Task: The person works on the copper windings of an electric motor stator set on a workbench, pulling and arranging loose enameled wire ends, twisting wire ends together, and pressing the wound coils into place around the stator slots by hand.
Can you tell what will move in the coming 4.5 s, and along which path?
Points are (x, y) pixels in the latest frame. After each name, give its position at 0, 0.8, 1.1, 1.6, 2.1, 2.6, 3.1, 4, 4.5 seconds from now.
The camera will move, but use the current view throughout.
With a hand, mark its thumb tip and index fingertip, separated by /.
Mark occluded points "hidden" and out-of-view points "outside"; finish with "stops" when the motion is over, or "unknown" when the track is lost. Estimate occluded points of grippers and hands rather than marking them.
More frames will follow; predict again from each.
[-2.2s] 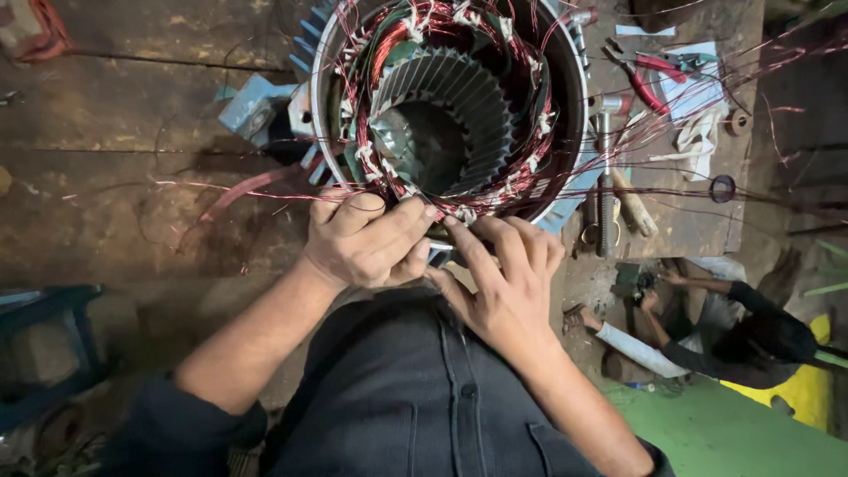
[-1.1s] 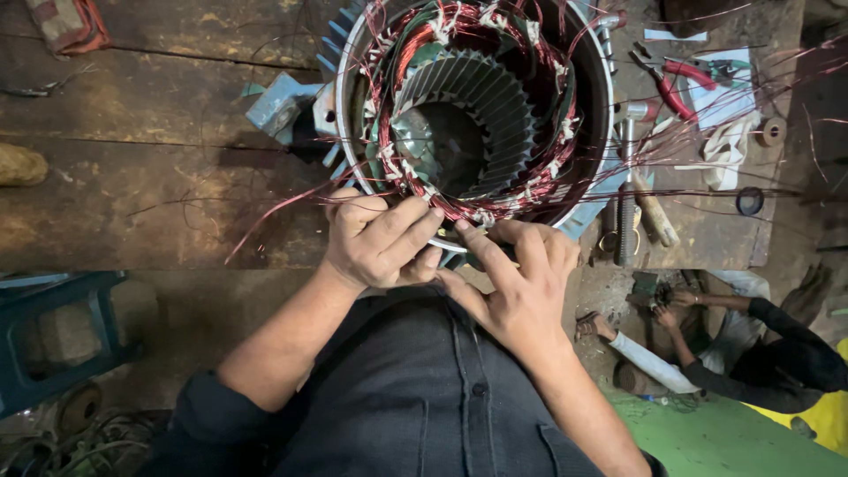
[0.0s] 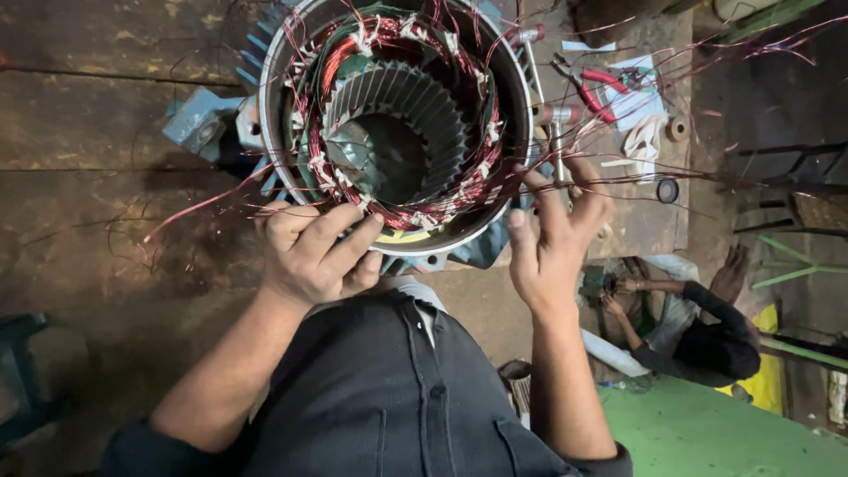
copper wire lead: hidden hidden hidden hidden hidden hidden (226, 223) (365, 160) (296, 221)
left hand: (377, 246)/(376, 219) (377, 245)/(374, 219) (388, 251)/(372, 219) (381, 237)/(367, 213) (375, 232)/(365, 210) (386, 237)/(373, 212) (391, 247)/(374, 218) (328, 204)/(302, 178) (292, 238)/(278, 240)
right hand: (510, 210)/(523, 175) (516, 88)/(493, 68) (508, 94)/(482, 63) (500, 84)/(478, 57) (502, 80)/(476, 53) (523, 220)/(527, 214) (368, 195)/(353, 142) (411, 163)/(447, 102) (436, 116)/(433, 113)

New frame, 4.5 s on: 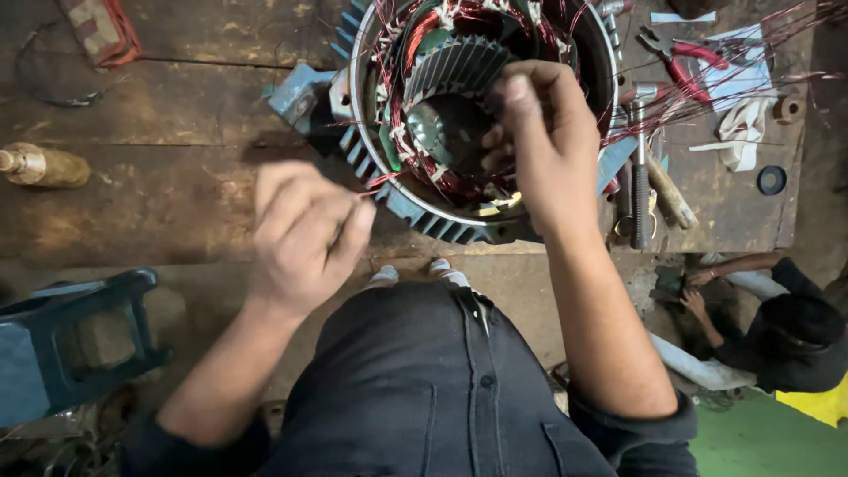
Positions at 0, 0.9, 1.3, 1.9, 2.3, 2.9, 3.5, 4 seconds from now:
copper wire lead: (378, 186) (436, 127) (425, 134) (377, 159) (346, 202) (432, 213) (525, 318) (562, 369)
left hand: (372, 203)/(360, 203) (353, 290)/(345, 331) (423, 183)/(417, 158) (382, 167)/(366, 158) (6, 159)/outside (502, 39)/outside (488, 272)/(490, 222) (526, 291)/(536, 285)
right hand: (516, 85)/(512, 82) (467, 148)/(461, 169) (462, 137)/(443, 129) (465, 185)/(433, 142) (539, 181)/(503, 175) (469, 235)/(450, 238) (671, 272)/(617, 318) (715, 344)/(667, 409)

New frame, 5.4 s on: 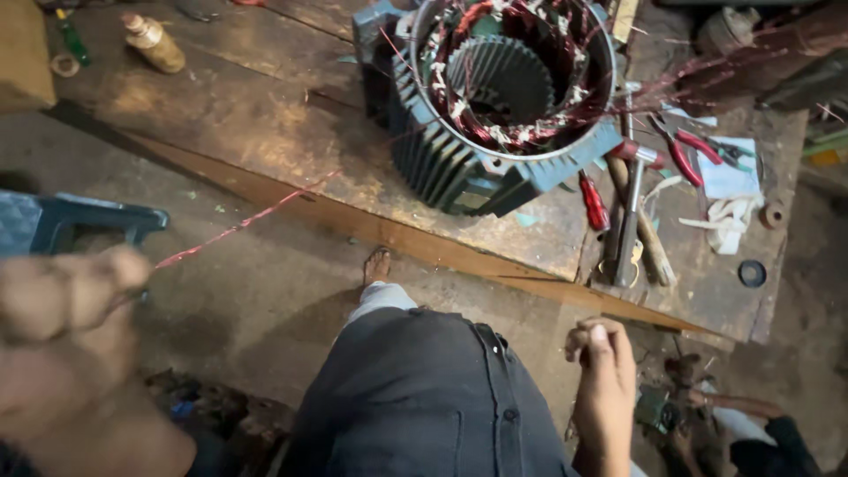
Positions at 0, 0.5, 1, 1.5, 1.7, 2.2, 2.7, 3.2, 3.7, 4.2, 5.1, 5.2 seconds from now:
copper wire lead: (252, 219) (422, 148) (411, 214) (424, 167) (428, 163) hidden hidden hidden hidden hidden (399, 181) (399, 181)
copper wire lead: hidden hidden hidden hidden hidden (536, 135) (541, 116) (533, 124) (511, 137) (511, 129) (491, 90) (487, 100)
left hand: (13, 294)/(32, 326) (240, 305)/(261, 305) (393, 201)/(381, 164) (411, 171)/(409, 155) (421, 160)/(410, 153) (499, 123)/(503, 100) (509, 103)/(502, 98) (509, 91)/(500, 87) (510, 95)/(503, 89) (514, 97)/(507, 92) (461, 101)/(477, 82) (466, 100)/(478, 80)
right hand: (598, 330)/(581, 327) (407, 184)/(384, 178) (396, 239)/(403, 241) (519, 198)/(519, 181) (518, 155)/(518, 145) (540, 165)/(550, 164) (546, 114)/(548, 126) (544, 122)/(553, 131) (518, 152)/(530, 162) (517, 145)/(533, 141) (492, 93)/(514, 71) (512, 101)/(514, 90)

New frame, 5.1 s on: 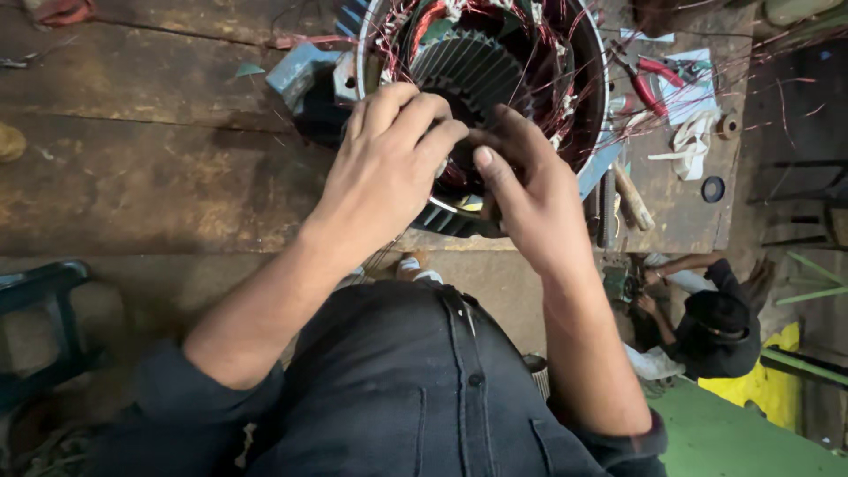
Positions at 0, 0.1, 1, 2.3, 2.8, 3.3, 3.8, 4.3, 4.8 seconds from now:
copper wire lead: (384, 249) (384, 249) (384, 249) (384, 249) (384, 249) (384, 249) (391, 236) (475, 241) (407, 275)
copper wire lead: (474, 135) (468, 141) (547, 200) (529, 351) (566, 399) (557, 333) (577, 270) (507, 311) (431, 276)
left hand: (440, 154)/(455, 126) (445, 150)/(455, 125) (460, 143)/(441, 138) (598, 308)/(580, 244) (562, 322)/(506, 316) (572, 309)/(538, 312) (395, 267)/(410, 263) (510, 272)/(520, 277) (429, 305)/(431, 305)
right hand: (481, 147)/(496, 103) (500, 137)/(494, 113) (646, 146)/(611, 184) outside/(566, 451) outside (563, 408)/(607, 372) (648, 335)/(652, 334) (527, 365)/(520, 371) (526, 353)/(525, 340)

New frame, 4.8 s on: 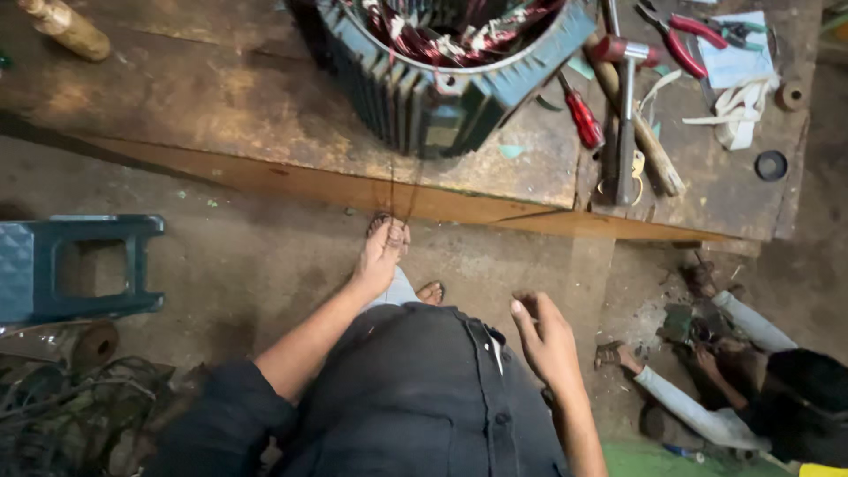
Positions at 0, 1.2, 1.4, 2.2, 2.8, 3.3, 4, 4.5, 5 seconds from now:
copper wire lead: (392, 192) (420, 156) (423, 158) (343, 139) (372, 147) (396, 154) (397, 86) (388, 73) (388, 73)
copper wire lead: (413, 192) (452, 167) (462, 172) (382, 163) (412, 166) (436, 168) (431, 110) stops
copper wire lead: hidden hidden hidden hidden hidden hidden (497, 40) (528, 35) (503, 49)
left hand: (406, 217)/(414, 229) (449, 163)/(461, 165) (437, 173)/(455, 183) (422, 173)/(425, 184) (429, 176)/(445, 181) (434, 176)/(438, 170) (388, 83)/(382, 79) (407, 56)/(403, 38) (469, 37)/(468, 34)
right hand: (515, 304)/(519, 295) (435, 190)/(436, 187) (445, 205)/(449, 184) (670, 119)/(633, 144) (660, 95)/(630, 119) (584, 144)/(573, 157) (497, 45)/(502, 30) (552, 14)/(546, 22) (517, 66)/(513, 63)

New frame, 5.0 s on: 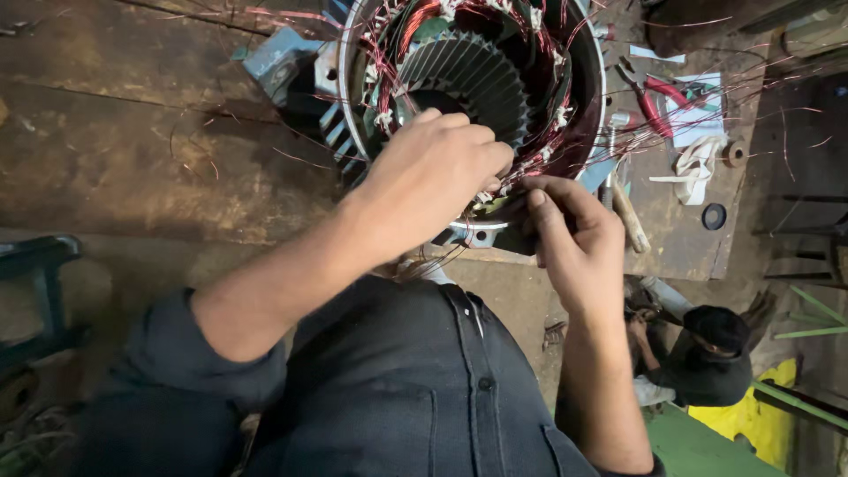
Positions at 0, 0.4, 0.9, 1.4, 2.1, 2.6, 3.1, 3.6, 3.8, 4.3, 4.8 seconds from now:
copper wire lead: (454, 249) (454, 249) (454, 249) (454, 249) (454, 249) (454, 249) (454, 249) (454, 249) (454, 249) (454, 249) (444, 264)
copper wire lead: (526, 183) (505, 176) (631, 201) (599, 179) (636, 173) (575, 232) (563, 322) (604, 330) (575, 297) (506, 243) (471, 247)
left hand: (496, 177)/(493, 168) (494, 179)/(491, 165) (496, 176)/(514, 153) (438, 125)/(437, 126) (475, 63)/(429, 8) (479, 145)/(500, 105) (556, 305)/(550, 288) (560, 303)/(553, 285) (547, 282)/(542, 274) (458, 273)/(435, 265) (455, 270)/(483, 269)
right hand: (538, 196)/(530, 184) (507, 182)/(507, 194) (540, 186)/(533, 182) (626, 146)/(604, 152) (608, 170)/(578, 167) (650, 262)/(609, 251) (671, 360)/(631, 371) (807, 469)/(768, 454) (752, 367)/(788, 352) (544, 308)/(535, 298) (453, 294)/(445, 299)

